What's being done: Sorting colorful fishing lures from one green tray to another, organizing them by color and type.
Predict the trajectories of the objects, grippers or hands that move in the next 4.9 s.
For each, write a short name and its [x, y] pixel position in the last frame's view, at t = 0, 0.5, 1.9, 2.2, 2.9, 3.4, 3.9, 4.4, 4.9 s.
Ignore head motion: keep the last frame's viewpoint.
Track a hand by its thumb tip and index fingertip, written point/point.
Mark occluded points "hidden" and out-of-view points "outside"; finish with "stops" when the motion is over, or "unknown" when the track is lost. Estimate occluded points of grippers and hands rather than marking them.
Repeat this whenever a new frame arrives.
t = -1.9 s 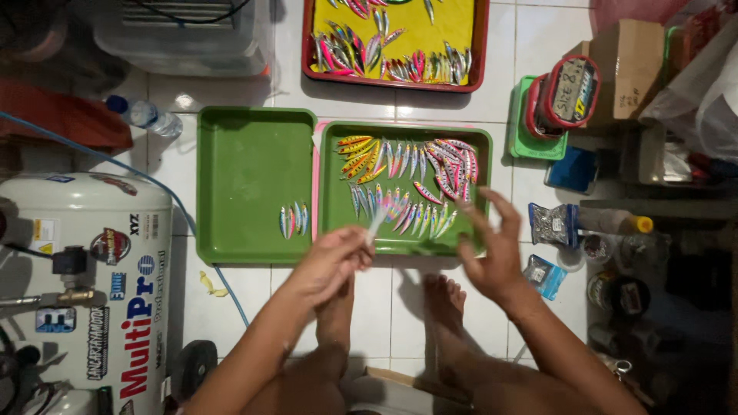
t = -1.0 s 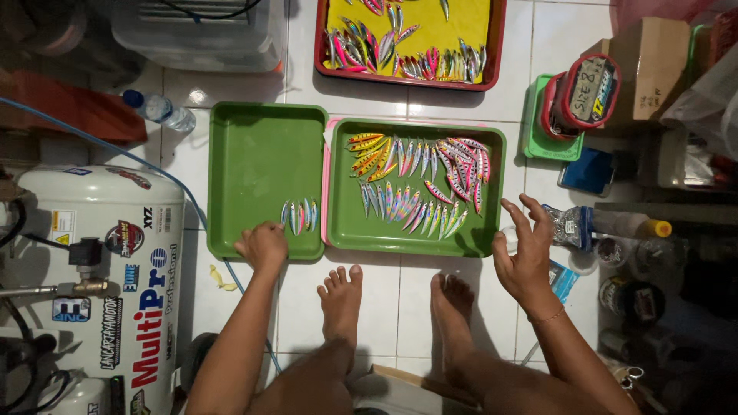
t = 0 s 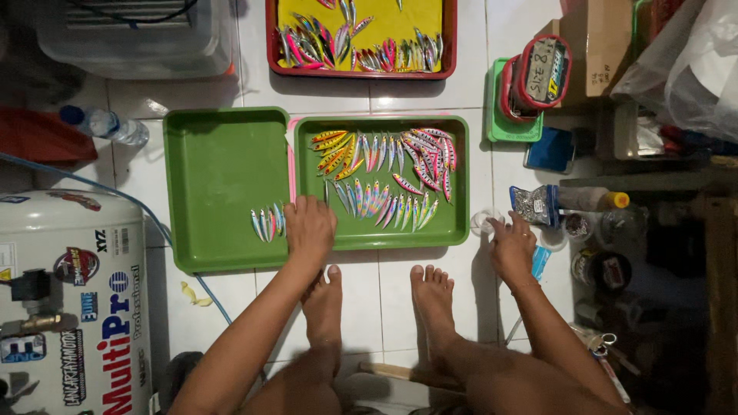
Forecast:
silver-blue fishing lure: [326, 194] [338, 211] [375, 241] [375, 241] [232, 212] [247, 226] stops
silver lure with pink head: [349, 198] [349, 198] [349, 198] [349, 198] [349, 198] [349, 198] [349, 198] [332, 189] [328, 189]
left hand: [329, 212]/[320, 215] [332, 231]/[338, 228] [370, 249]/[371, 254] [368, 250]/[370, 254] [235, 230]/[237, 233] [245, 242]/[248, 246] [350, 221]/[332, 211] [347, 210]/[332, 209] [336, 206]/[321, 212]
right hand: [496, 242]/[489, 221] [496, 226]/[486, 206] [406, 250]/[386, 238] [400, 255]/[383, 239] [475, 225]/[471, 195] [477, 225]/[475, 194] [492, 234]/[492, 216] [490, 241]/[488, 222] [492, 238]/[488, 221]

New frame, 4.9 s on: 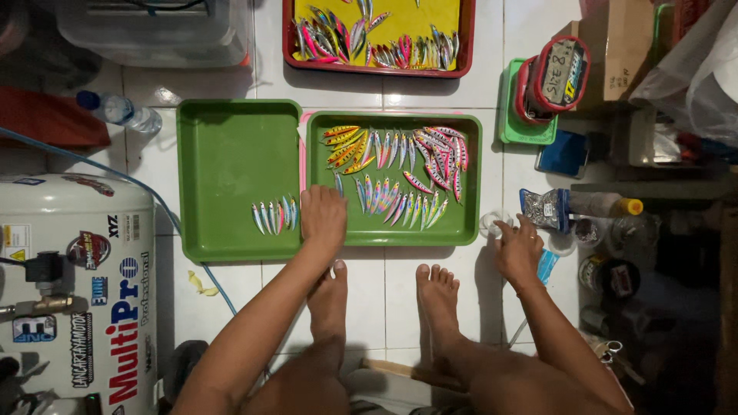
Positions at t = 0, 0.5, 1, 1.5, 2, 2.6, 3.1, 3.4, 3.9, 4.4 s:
silver lure with pink head: [339, 184] [351, 200] [382, 219] [386, 222] [361, 211] [243, 213] [250, 215] stops
left hand: [345, 202]/[330, 207] [340, 217]/[345, 217] [370, 229]/[376, 234] [375, 230]/[380, 238] [344, 226]/[349, 223] [239, 227]/[240, 232] [260, 219]/[254, 220] [368, 216]/[350, 206] [359, 211]/[346, 210] [348, 210]/[338, 211]
right hand: [500, 241]/[496, 223] [493, 225]/[482, 198] [410, 240]/[390, 226] [412, 240]/[394, 224] [453, 222]/[444, 194] [477, 225]/[474, 193] [493, 220]/[493, 189] [505, 234]/[504, 215] [500, 242]/[497, 224] [502, 239]/[501, 223]

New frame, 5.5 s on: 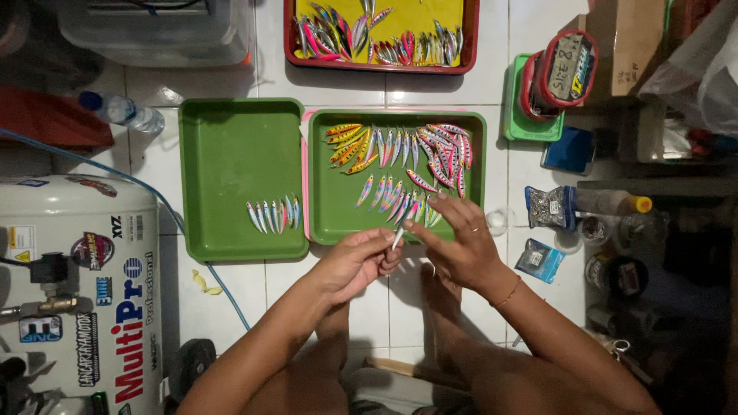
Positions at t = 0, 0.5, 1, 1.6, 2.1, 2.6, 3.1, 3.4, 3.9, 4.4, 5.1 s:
silver-blue fishing lure: [399, 235] [399, 235] [269, 190] [244, 219] stops
pink and blue striped lure: [366, 190] [366, 190] [366, 190] [366, 190] [366, 190] [364, 188] [385, 198] [402, 214] [404, 218] [403, 217] [218, 211]
left hand: [391, 237]/[395, 242] [393, 237]/[396, 244] [274, 215]/[274, 212] [244, 233]/[244, 239] [361, 210]/[349, 198] [353, 199]/[348, 198] [371, 217]/[367, 211] [391, 226]/[387, 220] [396, 230]/[392, 222] [390, 231]/[387, 222] [223, 227]/[222, 227]
right hand: [425, 239]/[405, 226] [418, 252]/[406, 233] [489, 216]/[488, 188] [485, 220]/[482, 191] [509, 233]/[508, 215] [505, 241]/[502, 224] [492, 227]/[483, 202] [431, 232]/[418, 213] [427, 232]/[413, 213] [434, 233]/[426, 210] [485, 228]/[483, 198]

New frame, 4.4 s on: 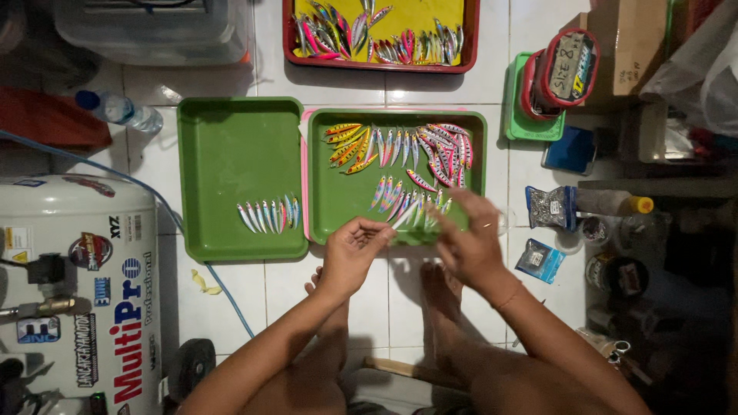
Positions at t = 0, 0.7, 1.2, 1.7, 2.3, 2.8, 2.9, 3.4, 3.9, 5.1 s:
pink and blue striped lure: [402, 218] [218, 210] [233, 218] [239, 219] stops
pink and blue striped lure: [378, 191] [378, 191] [378, 191] [378, 191] [374, 189] [384, 195] [399, 207] [405, 220] [406, 223] [212, 209]
left hand: [390, 232]/[387, 223] [222, 226]/[222, 226] [244, 225]/[243, 229] [377, 216]/[367, 203] [369, 202]/[361, 201] [373, 214]/[374, 212] [384, 221]/[383, 217] [396, 229]/[394, 223] [396, 230]/[396, 224] [212, 223]/[216, 223]
right hand: [434, 233]/[426, 211] [486, 229]/[484, 198] [493, 226]/[490, 196] [508, 238]/[509, 219] [508, 238]/[505, 222] [491, 223]/[480, 202] [468, 224]/[455, 201] [427, 235]/[415, 213] [425, 239]/[415, 218] [494, 222]/[495, 192]

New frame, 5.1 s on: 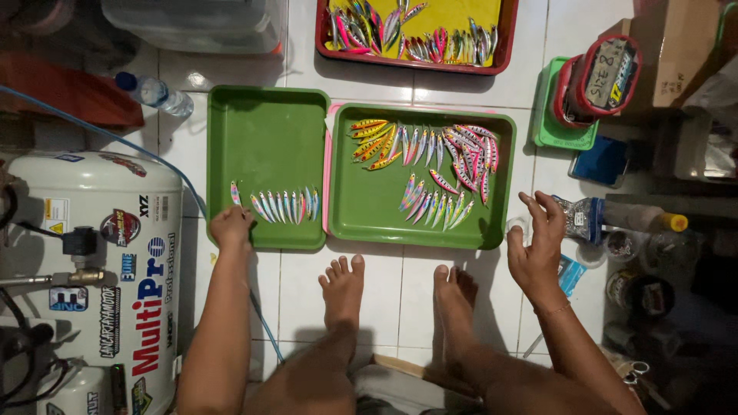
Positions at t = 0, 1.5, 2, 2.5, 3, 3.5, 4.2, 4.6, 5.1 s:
pink and blue striped lure: [235, 194] [255, 203] stops
pink and blue striped lure: [408, 190] [408, 183] [386, 179] [408, 193] [417, 195] [418, 194] [435, 210] [436, 217] [436, 217]
left hand: [235, 208]/[238, 208] [401, 199]/[396, 194] [376, 193]/[378, 191] [397, 209]/[394, 204] [402, 213]/[400, 208] [405, 214]/[402, 209] [422, 224]/[420, 218] [425, 230]/[422, 221] [425, 231]/[422, 222]
right hand: [520, 226]/[523, 195] [525, 248]/[526, 227] [523, 245]/[524, 227] [525, 245]/[524, 227] [522, 242]/[522, 227] [523, 241]/[522, 226] [467, 233]/[451, 212] [453, 238]/[443, 215] [452, 241]/[443, 216]

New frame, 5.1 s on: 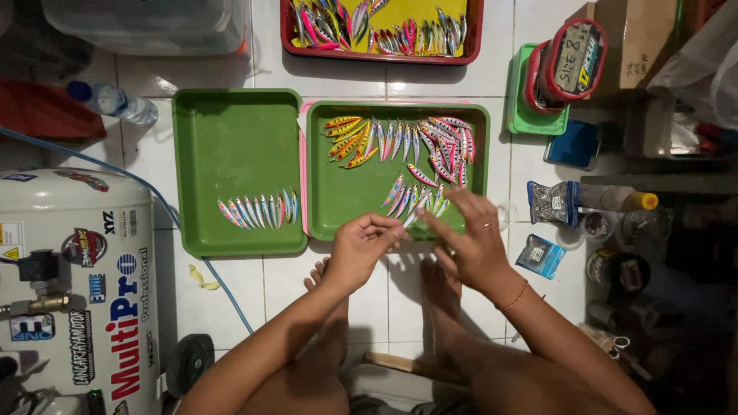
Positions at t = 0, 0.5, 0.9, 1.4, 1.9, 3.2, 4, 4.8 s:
pink and blue striped lure: [411, 217] [253, 183] [204, 209] [215, 212] stops
pink and blue striped lure: [394, 189] [394, 189] [394, 189] [394, 189] [394, 189] [417, 202] [416, 212] [221, 191]
left hand: [402, 230]/[399, 221] [255, 207]/[254, 200] [206, 226]/[209, 225] [222, 229]/[224, 234] [387, 214]/[381, 199] [396, 220]/[396, 211] [397, 222]/[400, 215] [222, 216]/[220, 210]
right hand: [429, 239]/[418, 215] [485, 219]/[483, 188] [482, 223]/[478, 193] [489, 221]/[487, 191] [508, 233]/[511, 214] [446, 224]/[434, 202] [438, 230]/[426, 207] [495, 220]/[494, 189]

